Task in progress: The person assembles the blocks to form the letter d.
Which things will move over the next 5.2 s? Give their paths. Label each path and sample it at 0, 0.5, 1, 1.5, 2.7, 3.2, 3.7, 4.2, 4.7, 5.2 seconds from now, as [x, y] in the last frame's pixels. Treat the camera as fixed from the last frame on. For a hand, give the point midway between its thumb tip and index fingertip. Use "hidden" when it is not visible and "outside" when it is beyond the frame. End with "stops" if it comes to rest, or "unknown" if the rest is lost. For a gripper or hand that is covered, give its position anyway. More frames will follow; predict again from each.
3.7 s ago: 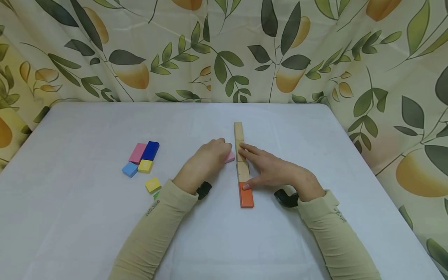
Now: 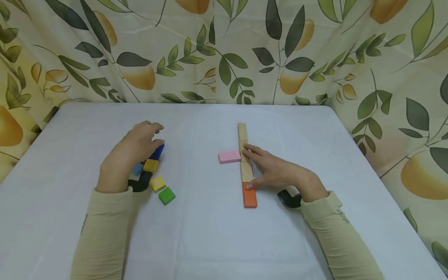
dark blue rectangular block: [158, 152] [158, 152] [158, 149] [164, 150] [191, 158] [204, 164] [211, 165] stops
left hand: [172, 136] [168, 143] [167, 149] [173, 148] [200, 160] [213, 166] [221, 167] stops

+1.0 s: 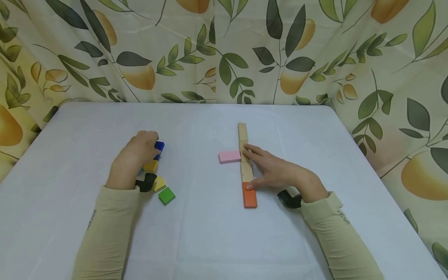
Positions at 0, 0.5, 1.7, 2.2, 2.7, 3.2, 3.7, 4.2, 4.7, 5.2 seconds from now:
dark blue rectangular block: [158, 149] [164, 150] [191, 158] [204, 164] [211, 165] [213, 164] [212, 163] stops
left hand: [167, 148] [173, 148] [200, 160] [213, 166] [221, 167] [221, 166] [220, 165] [220, 164] [219, 165] [208, 152]

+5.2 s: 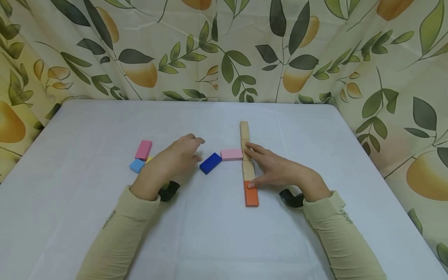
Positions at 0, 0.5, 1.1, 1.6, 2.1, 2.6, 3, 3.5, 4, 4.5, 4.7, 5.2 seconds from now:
deep pink rectangular block: [143, 150] [143, 150] [143, 150] [147, 147] [147, 146] [149, 143] [161, 140] [172, 144] [181, 148] [191, 162] [194, 166] [196, 174]
left hand: [210, 151] [190, 139] [162, 138] [159, 145] [158, 147] [159, 143] [173, 140] [183, 145] [191, 150] [203, 161] [207, 166] [207, 178]

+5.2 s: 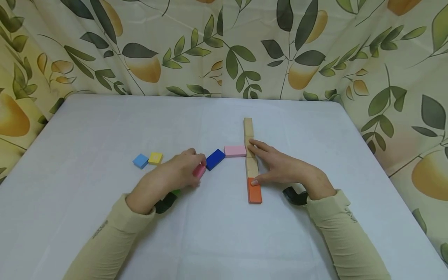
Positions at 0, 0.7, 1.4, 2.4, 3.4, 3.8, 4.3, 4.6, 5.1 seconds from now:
deep pink rectangular block: [199, 171] [202, 179] [205, 180] stops
light blue square block: [141, 161] [141, 161] [141, 161] hidden hidden [147, 157] [146, 158] [143, 153] [161, 153]
left hand: [211, 175] [208, 180] [212, 183] [184, 153] [165, 159] [159, 159] [156, 158] [155, 154] [174, 156]

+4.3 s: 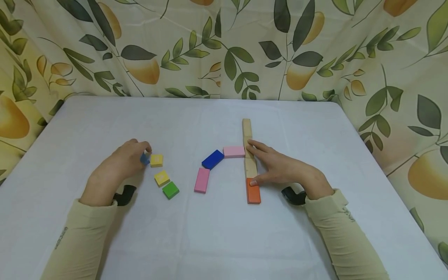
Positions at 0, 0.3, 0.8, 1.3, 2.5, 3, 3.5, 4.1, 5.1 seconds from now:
light blue square block: [145, 159] [142, 154] [160, 154] [179, 167] [202, 200] [203, 202] [203, 201] stops
left hand: [155, 159] [154, 154] [173, 157] [193, 171] [213, 202] [214, 204] [213, 202] [213, 202] [182, 161]

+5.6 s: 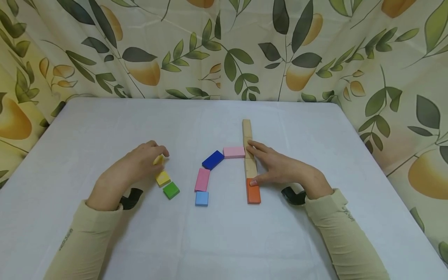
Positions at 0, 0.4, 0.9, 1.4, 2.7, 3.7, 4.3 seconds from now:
yellow square block: [159, 160] [159, 160] [160, 158] [162, 157] [207, 179] [220, 199] [219, 198]
left hand: [174, 163] [171, 164] [172, 163] [174, 160] [218, 181] [230, 199] [230, 198]

